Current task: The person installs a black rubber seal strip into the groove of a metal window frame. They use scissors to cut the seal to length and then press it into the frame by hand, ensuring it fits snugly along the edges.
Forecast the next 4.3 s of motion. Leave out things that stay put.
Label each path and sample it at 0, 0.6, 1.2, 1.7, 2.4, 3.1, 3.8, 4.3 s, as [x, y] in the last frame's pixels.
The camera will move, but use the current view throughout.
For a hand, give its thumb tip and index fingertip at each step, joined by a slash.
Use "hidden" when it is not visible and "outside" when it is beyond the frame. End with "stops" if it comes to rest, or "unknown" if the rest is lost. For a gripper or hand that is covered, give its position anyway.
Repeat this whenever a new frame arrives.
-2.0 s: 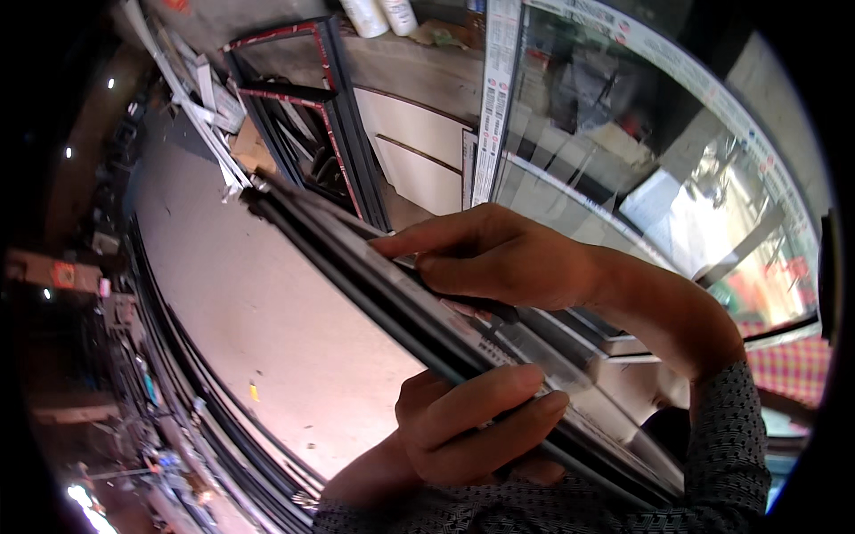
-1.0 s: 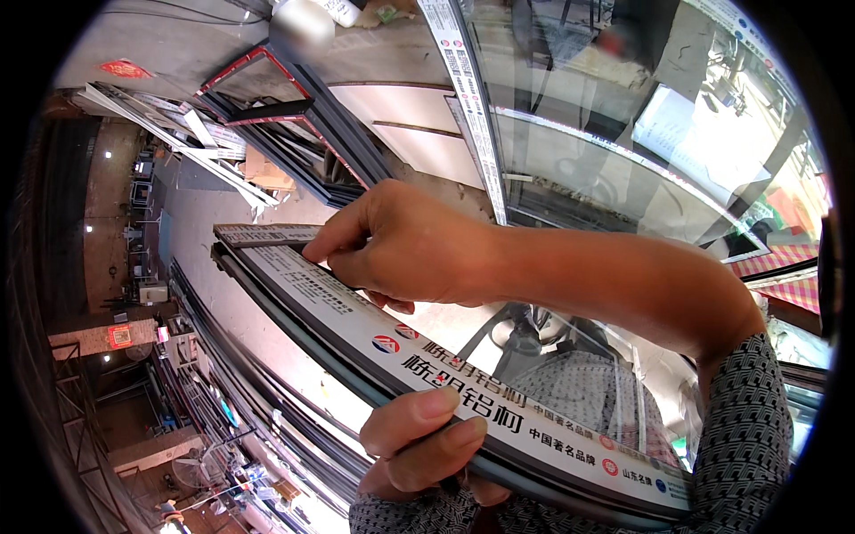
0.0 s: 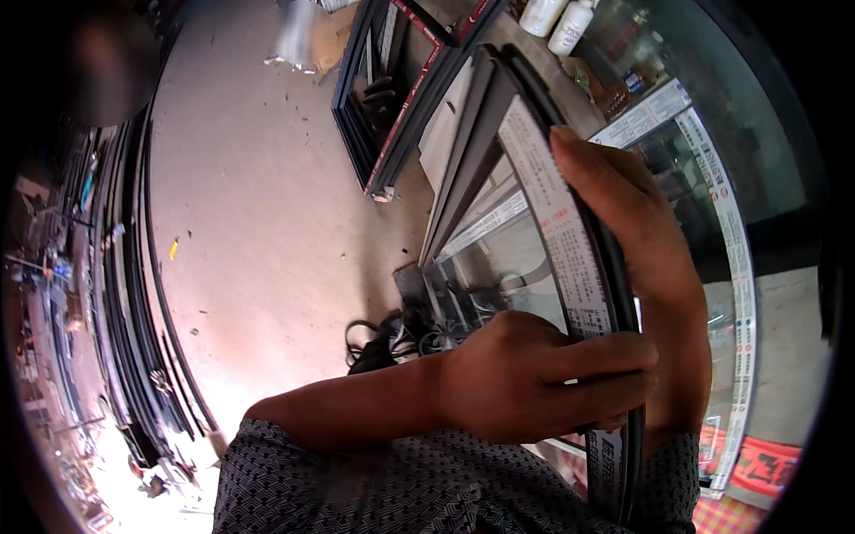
metal window frame with glass pane: [514, 280] [497, 285] [498, 284] [531, 290] [541, 376] [573, 398] [551, 399] [550, 421]
black rubber seal strip: hidden hidden hidden hidden hidden [536, 260] [551, 318] [591, 378]
black rubber seal strip: hidden [472, 322] [458, 321] [490, 328] [559, 341] hidden hidden hidden
left hand: [606, 412]/[635, 380] [615, 405]/[651, 383] [615, 398]/[648, 383] [609, 406]/[635, 376] [563, 321]/[572, 247] [464, 238]/[566, 230] [468, 210]/[538, 238] [485, 213]/[550, 238]
right hand: [557, 123]/[564, 206] [544, 114]/[524, 126] [561, 125]/[531, 99] [601, 237]/[566, 223] [541, 283]/[527, 298] [550, 284]/[535, 318] [568, 344]/[562, 367] [610, 443]/[604, 444]

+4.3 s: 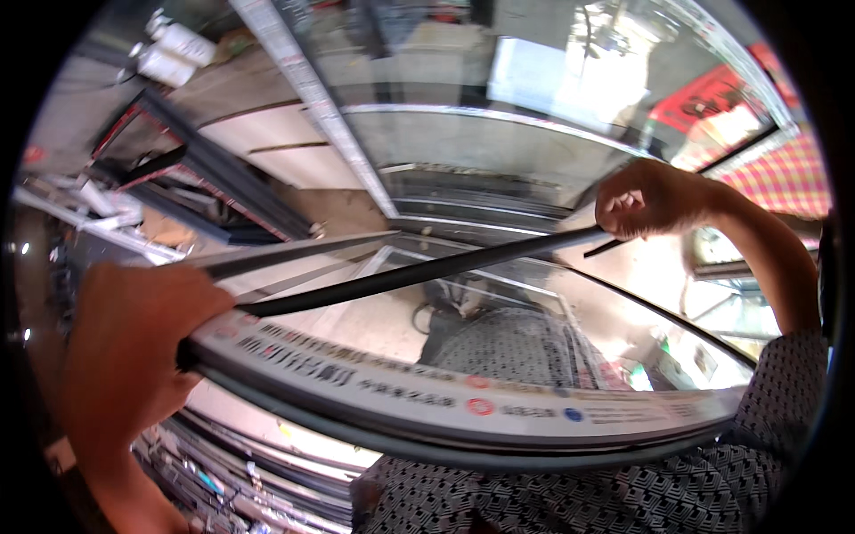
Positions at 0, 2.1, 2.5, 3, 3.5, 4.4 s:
metal window frame with glass pane: [468, 327] [655, 333] [672, 332] [697, 333] [706, 337] [688, 291]
black rubber seal strip: [427, 271] [660, 347] [677, 345] [698, 332] hidden hidden
right hand: [604, 232]/[607, 230] [749, 351]/[752, 359] [762, 338]/[763, 363] [785, 316]/[765, 354] [789, 311]/[773, 351] [818, 285]/[792, 327]

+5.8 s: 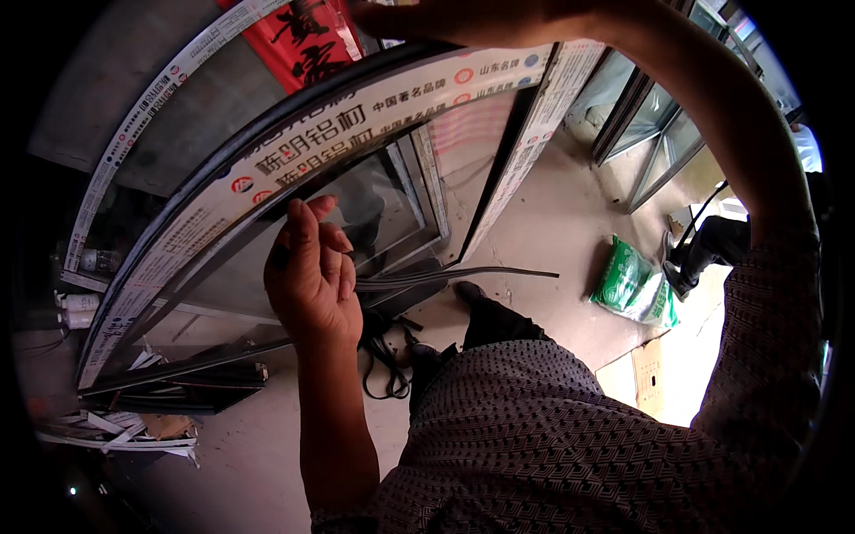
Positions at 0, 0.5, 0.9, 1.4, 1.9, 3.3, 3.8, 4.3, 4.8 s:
metal window frame with glass pane: [367, 214] [417, 191] [443, 187] [449, 183] [444, 222] [364, 203] [248, 322] [243, 339] [243, 331]
black rubber seal strip: [407, 278] [367, 269] [320, 309] [323, 304] [316, 292] [323, 279] [313, 327] [307, 361] [297, 359]
left hand: [290, 206]/[328, 203] [202, 262]/[244, 270] [196, 284]/[177, 288] [175, 295]/[160, 266] [177, 288]/[162, 261] [206, 259]/[176, 238] [245, 210]/[195, 207] [282, 188]/[212, 192] [293, 209]/[220, 196]
right hand: [348, 23]/[444, 70] [403, 79]/[456, 106] [471, 165]/[486, 168] [468, 144]/[492, 140] [503, 124]/[521, 111] [520, 141]/[551, 91] [415, 147]/[490, 115] [411, 130]/[449, 113] [400, 171]/[430, 132]

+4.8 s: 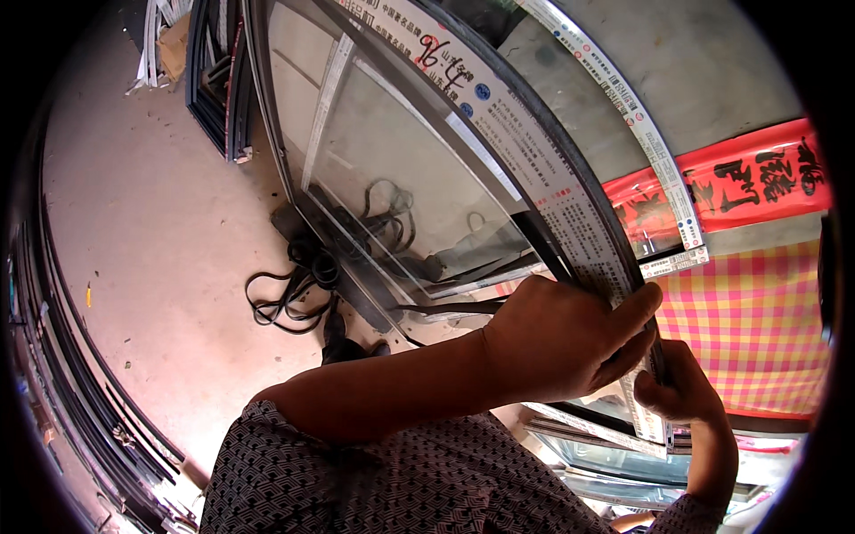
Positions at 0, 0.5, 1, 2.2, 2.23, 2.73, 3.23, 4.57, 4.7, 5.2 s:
metal window frame with glass pane: [427, 214] [402, 183] [419, 219] [412, 183] [409, 180] [448, 199] [423, 177] [352, 118] [348, 116] [326, 95]
black rubber seal strip: [448, 308] [378, 226] hidden hidden hidden hidden [360, 165] [263, 97] [256, 92] [270, 94]
left hand: [636, 343]/[653, 295] [590, 216]/[587, 165] [524, 105]/[518, 67] [533, 114]/[533, 78] [532, 117]/[532, 80] [530, 99]/[532, 65] [544, 99]/[537, 62] outside outside outside
right hand: [637, 384]/[632, 373] [615, 346]/[616, 341] [606, 321]/[613, 324] [589, 274]/[593, 281] [589, 273]/[593, 281] [575, 229]/[581, 240] [551, 168]/[561, 184] [482, 82]/[494, 99] [457, 45]/[476, 76] [419, 16]/[442, 48]

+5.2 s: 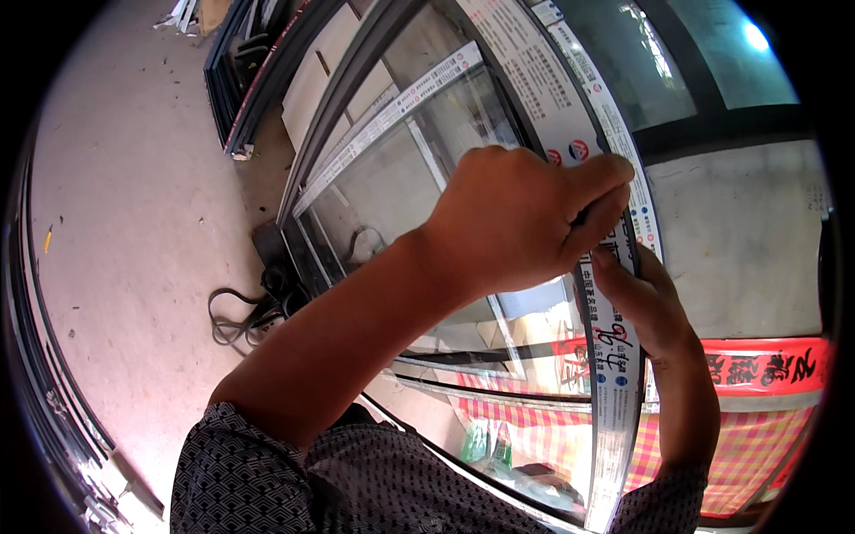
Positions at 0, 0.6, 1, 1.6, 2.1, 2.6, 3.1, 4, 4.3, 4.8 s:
metal window frame with glass pane: [448, 267] [435, 243] [426, 229] [426, 229] [431, 223] [431, 227] [470, 287] [501, 331] [514, 326] [508, 314]
black rubber seal strip: [379, 230] [393, 233] [367, 244] [378, 272] [375, 254] [377, 255] [479, 268] [460, 316] [348, 358] [342, 384]
left hand: [613, 207]/[613, 179] [608, 208]/[617, 173] [526, 217]/[497, 190] [541, 225]/[504, 209] [543, 225]/[509, 210] [537, 234]/[505, 222] [511, 258]/[480, 253] [492, 312]/[464, 316] [461, 332]/[436, 339] [386, 332]/[368, 346]
right hand: [595, 252]/[578, 269] [584, 236]/[567, 221] [571, 161]/[557, 176] [557, 98]/[537, 116] [535, 54]/[525, 80] [521, 33]/[511, 58] [536, 54]/[519, 78] [606, 444]/[605, 424] [611, 425]/[619, 407] [619, 376]/[640, 359]

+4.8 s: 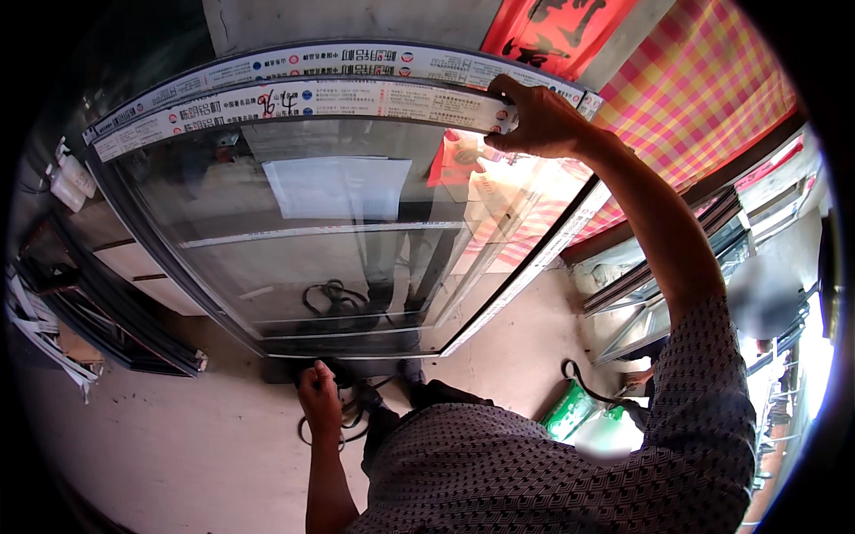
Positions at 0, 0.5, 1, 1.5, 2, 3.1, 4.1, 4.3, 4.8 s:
metal window frame with glass pane: [347, 247] [347, 241] [361, 241] [363, 237] [364, 228] [316, 224] stops
black rubber seal strip: [345, 421] [341, 417] [341, 413] [345, 412] [353, 399] [374, 327] [365, 201] [299, 215] [170, 227]
left hand: [320, 362]/[331, 379] [317, 366]/[330, 383] [311, 372]/[323, 390] [319, 383]/[330, 400] [332, 371]/[341, 389] [349, 307]/[359, 295] [221, 253]/[229, 255] [194, 229]/[201, 232] [174, 192]/[180, 198]
right hand: [495, 139]/[495, 97] [485, 128]/[489, 87] [586, 149]/[616, 138] [600, 192]/[567, 197] [597, 180]/[564, 188] [378, 344]/[377, 329] [337, 162]/[335, 144] [264, 154]/[258, 136] [172, 154]/[152, 149]

